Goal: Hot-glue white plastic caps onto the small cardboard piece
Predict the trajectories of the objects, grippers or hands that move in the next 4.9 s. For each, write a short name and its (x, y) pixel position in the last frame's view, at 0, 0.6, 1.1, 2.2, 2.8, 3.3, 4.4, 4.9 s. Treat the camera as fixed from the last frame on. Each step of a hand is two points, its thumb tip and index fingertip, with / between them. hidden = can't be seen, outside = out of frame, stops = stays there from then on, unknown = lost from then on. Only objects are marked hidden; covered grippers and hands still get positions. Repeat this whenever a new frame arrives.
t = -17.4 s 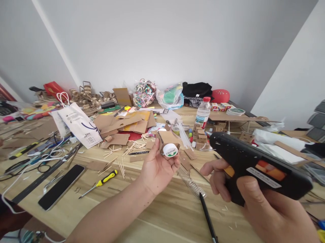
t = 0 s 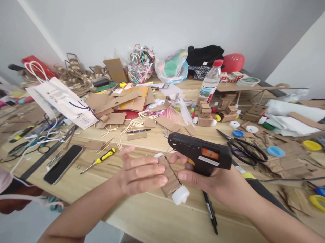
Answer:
right hand: (171, 170)/(174, 160) (171, 169)/(169, 156) (173, 169)/(169, 157) (169, 169)/(172, 162) (169, 166)/(175, 158) (174, 167)/(172, 156) (169, 169)/(170, 159) (171, 168)/(167, 158)

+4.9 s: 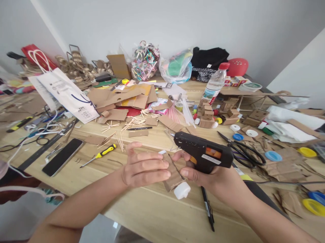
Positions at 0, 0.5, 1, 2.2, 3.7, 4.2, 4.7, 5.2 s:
black hot glue gun: (204, 152) (204, 154) (203, 153) (201, 153) (200, 147) (209, 132) (217, 130) (194, 135)
small cardboard piece with white caps: (174, 174) (174, 176) (174, 175) (173, 173) (173, 170) (159, 139) stops
left hand: (162, 164)/(164, 173) (160, 164)/(165, 175) (161, 165)/(166, 175) (163, 166)/(166, 174) (163, 163)/(168, 167) (157, 146)/(160, 135) (154, 148)/(157, 130) (149, 146)/(149, 137)
right hand: (175, 166)/(170, 157) (175, 167)/(176, 160) (174, 168)/(175, 159) (174, 167)/(172, 157) (175, 162)/(177, 156) (184, 141)/(191, 140) (188, 141)/(198, 139) (180, 146)/(182, 145)

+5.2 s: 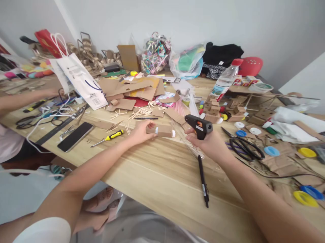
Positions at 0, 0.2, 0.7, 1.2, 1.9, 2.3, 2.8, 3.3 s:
black hot glue gun: (199, 126) (197, 133) (189, 136) (192, 131) hidden hidden hidden hidden
left hand: (155, 135)/(155, 126) (157, 136)/(160, 124) (156, 135)/(160, 123) (156, 135)/(160, 126) stops
right hand: (185, 136)/(186, 135) (192, 140)/(191, 136) (180, 139)/(178, 130) (166, 135)/(161, 125) (177, 138)/(172, 128) (174, 136)/(172, 133) stops

